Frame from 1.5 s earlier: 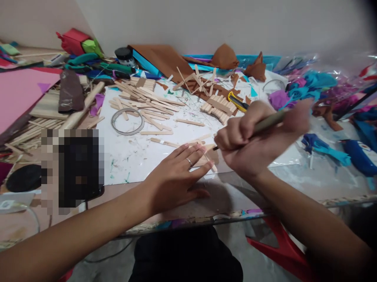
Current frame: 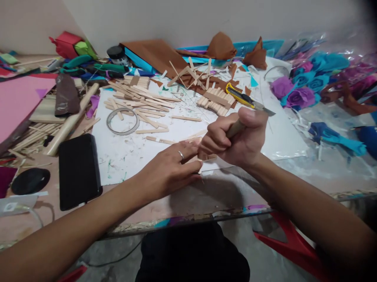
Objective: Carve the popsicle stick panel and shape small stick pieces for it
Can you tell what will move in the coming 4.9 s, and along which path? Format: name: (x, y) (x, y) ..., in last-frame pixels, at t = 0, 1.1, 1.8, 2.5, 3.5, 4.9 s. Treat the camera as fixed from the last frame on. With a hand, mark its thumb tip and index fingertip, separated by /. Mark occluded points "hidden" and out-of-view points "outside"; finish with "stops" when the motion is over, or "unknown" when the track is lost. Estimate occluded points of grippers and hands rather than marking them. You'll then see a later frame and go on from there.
olive-handled carving knife: (234, 129) (227, 136) (227, 134) (236, 133) (225, 133) (219, 136)
left hand: (199, 175)/(199, 172) (202, 173)/(200, 173) (200, 169)/(202, 173) (201, 177)/(202, 172) (201, 180)/(207, 170) (200, 178)/(208, 170)
right hand: (260, 89)/(235, 143) (243, 106)/(229, 149) (245, 106)/(230, 148) (264, 93)/(237, 145) (230, 112)/(228, 146) (235, 96)/(223, 148)

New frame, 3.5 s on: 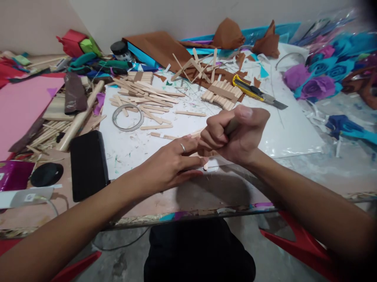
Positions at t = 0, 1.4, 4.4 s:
left hand: (205, 176)/(212, 166) (205, 174)/(213, 166) (243, 85)/(227, 105)
right hand: (237, 101)/(234, 141) (244, 83)/(229, 143) unknown

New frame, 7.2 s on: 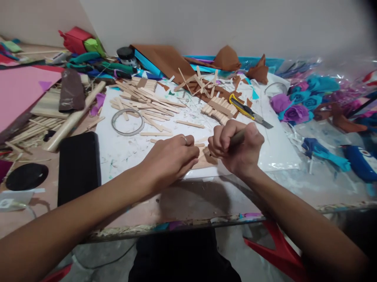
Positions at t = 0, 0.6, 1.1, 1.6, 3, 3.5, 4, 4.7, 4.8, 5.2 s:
olive-handled carving knife: (237, 139) (241, 141) (238, 144) (232, 157) (235, 144) stops
left hand: (196, 158)/(194, 161) (196, 160)/(202, 168) stops
right hand: (259, 119)/(231, 151) (262, 121)/(238, 158) (252, 126)/(236, 157) (241, 136)/(229, 161) (231, 138)/(242, 153) (233, 139)/(242, 156) (226, 140)/(243, 153) (230, 132)/(241, 155) (235, 131)/(241, 155) (226, 135)/(242, 154)

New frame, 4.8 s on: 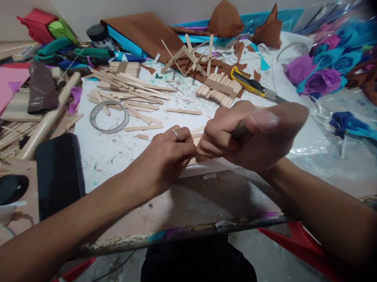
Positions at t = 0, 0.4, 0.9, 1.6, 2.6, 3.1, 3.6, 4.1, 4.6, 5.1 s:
olive-handled carving knife: (240, 132) (240, 131) (229, 141) (301, 107) (243, 134) (243, 134) (243, 135) (243, 132) (234, 132) (251, 125)
popsicle stick panel: (196, 150) (196, 150) (194, 150) (205, 149) (198, 150) (198, 150) (198, 150) (198, 150) (196, 151) (200, 151)
left hand: (194, 155)/(199, 162) (191, 155)/(198, 164) (187, 151)/(192, 164) (192, 152)/(199, 160) (193, 152)/(196, 164) (193, 153)/(194, 165) (193, 152)/(194, 166) (194, 153)/(196, 165) (191, 153)/(200, 161) (191, 152)/(199, 159)

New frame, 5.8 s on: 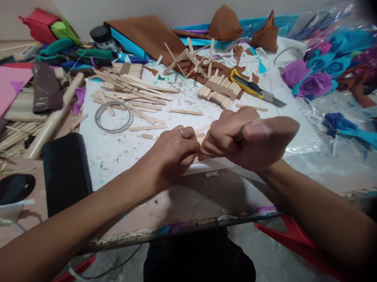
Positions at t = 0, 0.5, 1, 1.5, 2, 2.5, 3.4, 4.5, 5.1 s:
olive-handled carving knife: (239, 136) (240, 134) (231, 135) (238, 136) (235, 138) (235, 140) (228, 138) (230, 105) (220, 110)
left hand: (195, 150)/(201, 159) (195, 151)/(199, 160) (194, 152)/(200, 161) (194, 153)/(201, 162) (193, 152)/(202, 160) (191, 154)/(197, 164) (193, 153)/(199, 163) (199, 151)/(200, 159) (204, 151)/(202, 162)
right hand: (230, 135)/(254, 146) (215, 139)/(252, 146) (216, 128)/(242, 149) (228, 126)/(246, 149) (229, 129)/(249, 151) (219, 133)/(248, 153) (221, 131)/(242, 151) (240, 38)/(231, 117) (215, 54)/(223, 116)

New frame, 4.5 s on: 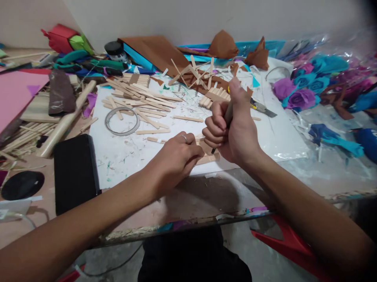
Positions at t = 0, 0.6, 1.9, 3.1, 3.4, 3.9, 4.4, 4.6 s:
olive-handled carving knife: (228, 116) (219, 119) (207, 125) (231, 132) stops
popsicle stick panel: (206, 153) (206, 154) (205, 155) (200, 163) stops
small wooden stick piece: hidden hidden hidden (198, 146) (201, 149) (204, 149) stops
left hand: (200, 154)/(201, 162) (204, 154)/(203, 165) (200, 157)/(203, 164) (200, 147)/(197, 155) (204, 148)/(200, 161) (209, 149)/(199, 162) stops
right hand: (235, 69)/(229, 126) (217, 78)/(222, 124) (219, 75)/(218, 118) (207, 152)/(202, 151) (206, 153)/(204, 156) (206, 155)/(205, 157) stops

